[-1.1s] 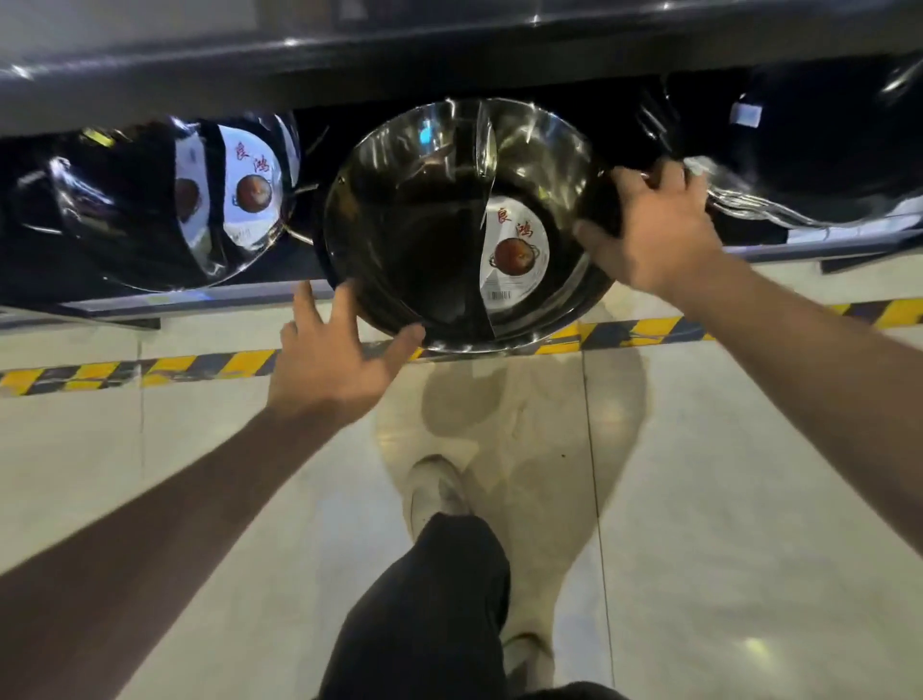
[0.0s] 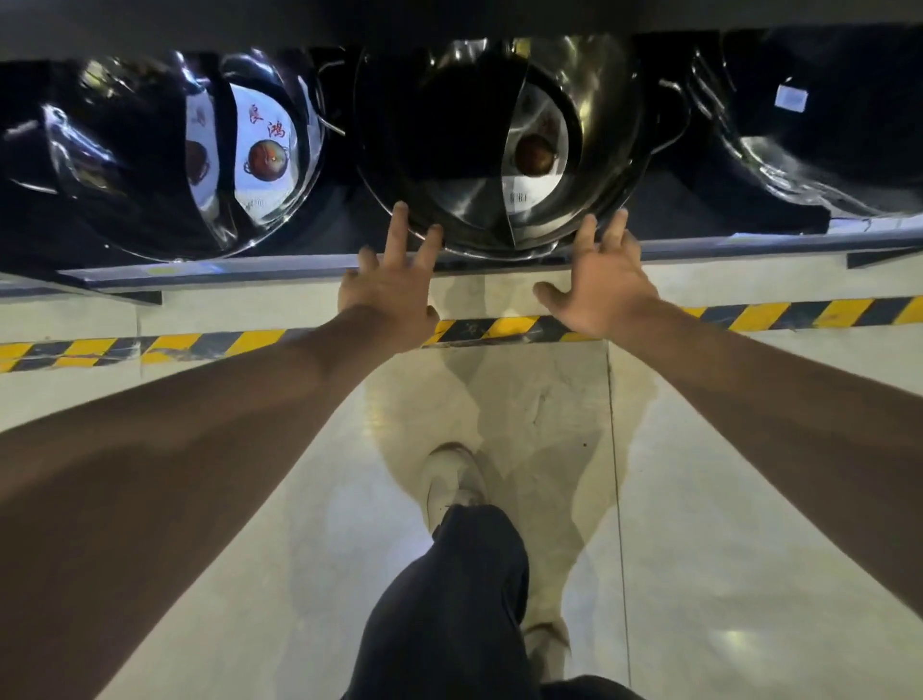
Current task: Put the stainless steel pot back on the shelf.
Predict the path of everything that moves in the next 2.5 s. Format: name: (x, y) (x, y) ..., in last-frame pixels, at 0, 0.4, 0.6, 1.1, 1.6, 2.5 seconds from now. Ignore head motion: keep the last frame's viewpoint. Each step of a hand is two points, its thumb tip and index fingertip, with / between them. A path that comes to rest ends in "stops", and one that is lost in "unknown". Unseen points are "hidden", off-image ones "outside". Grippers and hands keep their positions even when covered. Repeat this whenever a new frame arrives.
stainless steel divided pot: (185, 152) (185, 152) (181, 147) (169, 143) (145, 139) hidden
left hand: (426, 315)/(431, 226) (404, 316)/(396, 227) (273, 334)/(236, 247) (206, 343)/(191, 246) (247, 354)/(229, 252) outside
right hand: (536, 284)/(596, 214) (563, 294)/(581, 204) (517, 308)/(528, 216) (496, 300)/(517, 209) (498, 292)/(528, 203) outside

